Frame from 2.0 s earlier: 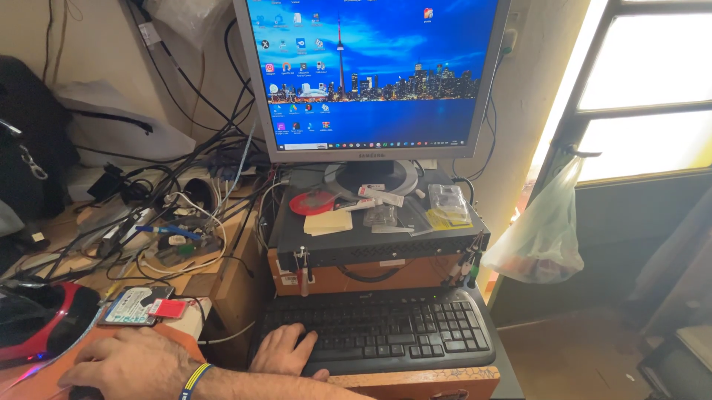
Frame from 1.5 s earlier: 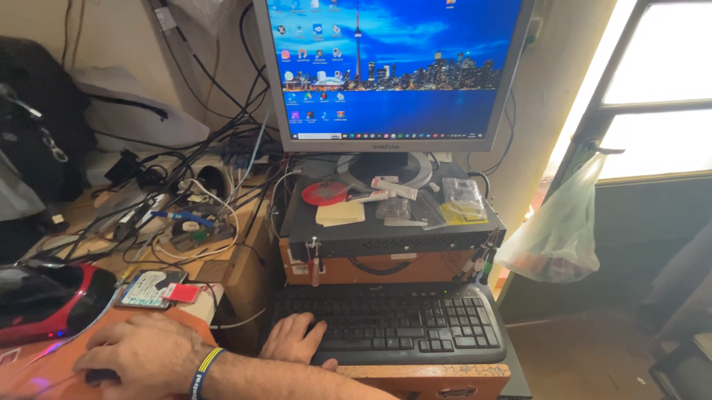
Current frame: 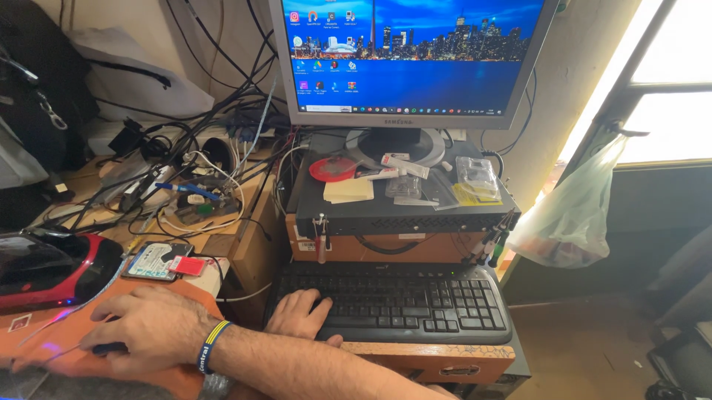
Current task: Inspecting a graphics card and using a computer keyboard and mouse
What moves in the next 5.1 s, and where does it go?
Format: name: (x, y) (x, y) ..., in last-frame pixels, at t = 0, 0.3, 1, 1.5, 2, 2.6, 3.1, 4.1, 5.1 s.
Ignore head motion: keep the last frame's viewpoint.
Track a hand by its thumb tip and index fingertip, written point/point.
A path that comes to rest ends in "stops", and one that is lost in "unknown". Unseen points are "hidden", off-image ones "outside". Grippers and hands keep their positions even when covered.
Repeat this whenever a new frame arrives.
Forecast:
right hand: (86, 367)/(83, 347) (89, 365)/(81, 347) (92, 364)/(80, 349) (101, 361)/(81, 347) (90, 366)/(82, 350) (90, 366)/(81, 348) (87, 367)/(82, 349) (92, 366)/(81, 349) (85, 368)/(81, 347)

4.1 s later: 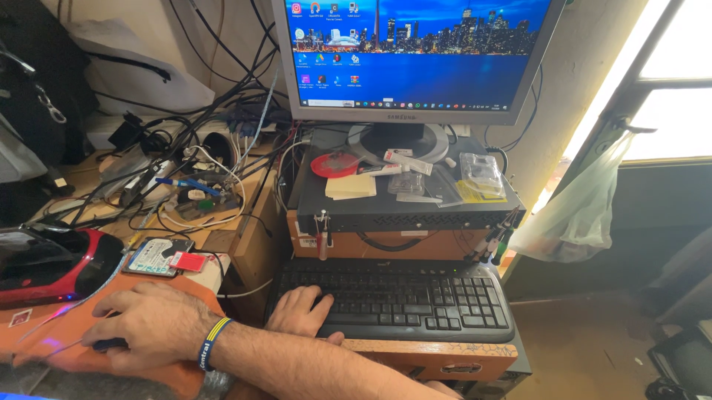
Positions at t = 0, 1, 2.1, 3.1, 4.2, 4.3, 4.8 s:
black and silver computer mouse: (111, 344) (113, 345) (114, 342) (128, 332) stops
left hand: (343, 335)/(329, 296) (344, 335)/(331, 297) (345, 336)/(330, 297) (347, 338)/(333, 300) outside outside outside
right hand: (94, 359)/(83, 341) (87, 360)/(82, 340) (95, 355)/(82, 336) (386, 320)/(376, 291) (403, 377)/(393, 356) outside/(361, 396) outside

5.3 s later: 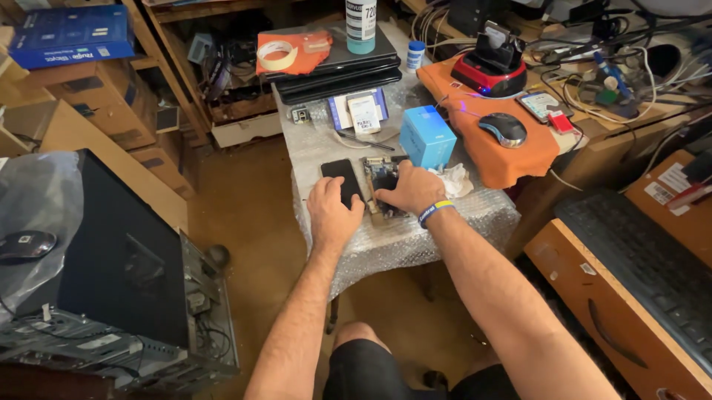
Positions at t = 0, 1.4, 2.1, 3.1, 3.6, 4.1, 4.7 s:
blue graphics card with black heatsink: (384, 183) (387, 208) (365, 223) (370, 230) (383, 221) (394, 222) (399, 222)
left hand: (356, 198)/(343, 179) (351, 218)/(340, 196) (308, 238)/(303, 227) (308, 249)/(299, 235) (357, 248)/(337, 241) (386, 259)/(360, 248) (376, 248)/(354, 238)
right hand: (373, 193)/(405, 179) (396, 236)/(420, 208) (441, 249)/(464, 185) (439, 236)/(437, 218) (431, 238)/(431, 226) (413, 244)/(416, 236) (422, 255)/(430, 205)

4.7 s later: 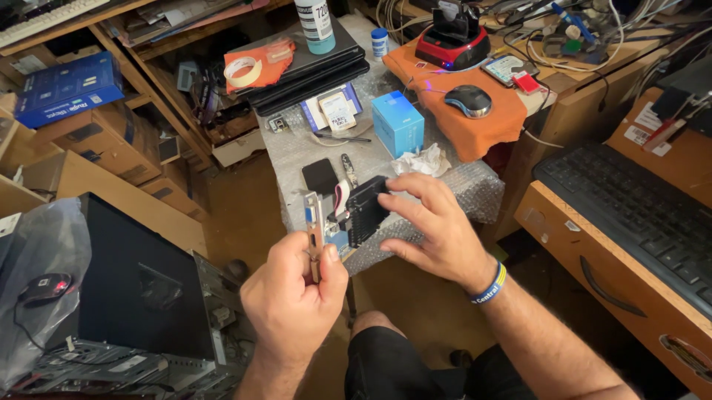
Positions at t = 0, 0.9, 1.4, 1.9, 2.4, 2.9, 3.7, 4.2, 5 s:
blue graphics card with black heatsink: (352, 219) (411, 244) (406, 245) (409, 243) (412, 242) (417, 242) (407, 239) (405, 238) (389, 246)
left hand: (327, 248)/(308, 242) (380, 181)/(387, 181) (367, 179)/(373, 190) (365, 176)/(367, 194) (371, 173)/(375, 186) (380, 175)/(386, 187) (368, 172)/(377, 182) (362, 168)/(368, 178) (353, 194)/(363, 180)
right hand: (383, 247)/(382, 197) (435, 259)/(376, 263) (427, 217)/(381, 279) (435, 242)/(378, 265) (423, 245)/(377, 259) (430, 250)/(382, 261) (430, 252)/(373, 254) (423, 242)/(365, 250) (415, 266)/(377, 237)

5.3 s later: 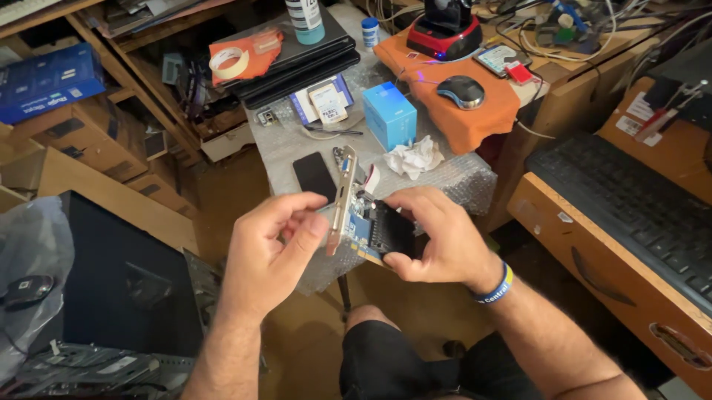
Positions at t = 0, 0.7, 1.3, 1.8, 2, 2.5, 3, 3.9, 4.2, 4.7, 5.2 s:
blue graphics card with black heatsink: (375, 222) (359, 228) (335, 226) (341, 218) (343, 218) (344, 217) (353, 223) (364, 256) (369, 250) (386, 243) (391, 240)
left hand: (327, 221)/(327, 200) (315, 229)/(311, 218) (268, 246)/(257, 230) (279, 242)/(273, 229) (277, 241)/(280, 228) (290, 238)/(288, 224) (303, 263)/(288, 237) (305, 296)/(294, 286) (313, 291)/(320, 289) (393, 289)/(361, 284) (411, 264)/(391, 273)
right hand: (383, 259)/(385, 199) (381, 253)/(378, 203) (423, 227)/(410, 208) (414, 220)/(406, 196) (409, 218)/(402, 193) (407, 218)/(402, 192) (413, 224)/(410, 192) (419, 245)/(427, 205) (415, 247)/(423, 198) (413, 221)/(383, 211) (411, 219)/(386, 219)

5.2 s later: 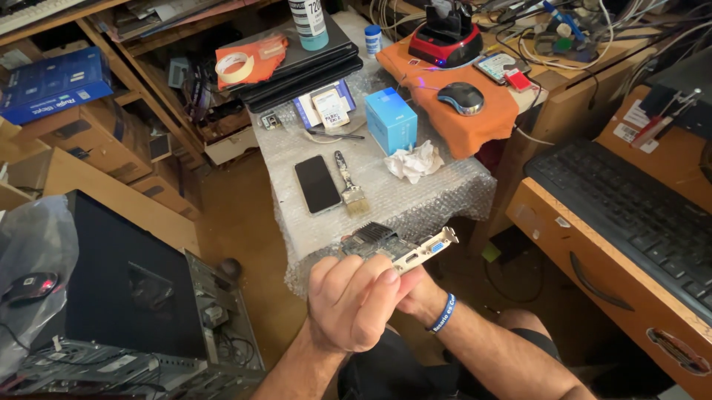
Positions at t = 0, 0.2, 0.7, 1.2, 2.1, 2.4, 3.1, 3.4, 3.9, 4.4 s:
blue graphics card with black heatsink: (389, 247) (389, 246) (388, 244) (353, 216) (350, 214) (350, 214) (352, 216) (354, 219) (349, 223) (339, 228)
left hand: (408, 272)/(388, 281) (404, 270)/(389, 279) (411, 275)/(395, 262) (310, 214)/(300, 211) (297, 206)/(292, 207) (296, 207)/(291, 208) (296, 213)/(292, 215) (302, 216)/(296, 218) (294, 213)/(290, 219) (269, 210)/(272, 219)
right hand: (410, 226)/(385, 226) (413, 226)/(387, 225) (419, 229)/(387, 226) (431, 236)/(407, 211) (447, 226)/(411, 200) (446, 225)/(411, 200) (427, 220)/(412, 198) (427, 218)/(411, 198) (429, 219)/(411, 202) (416, 239)/(405, 213)

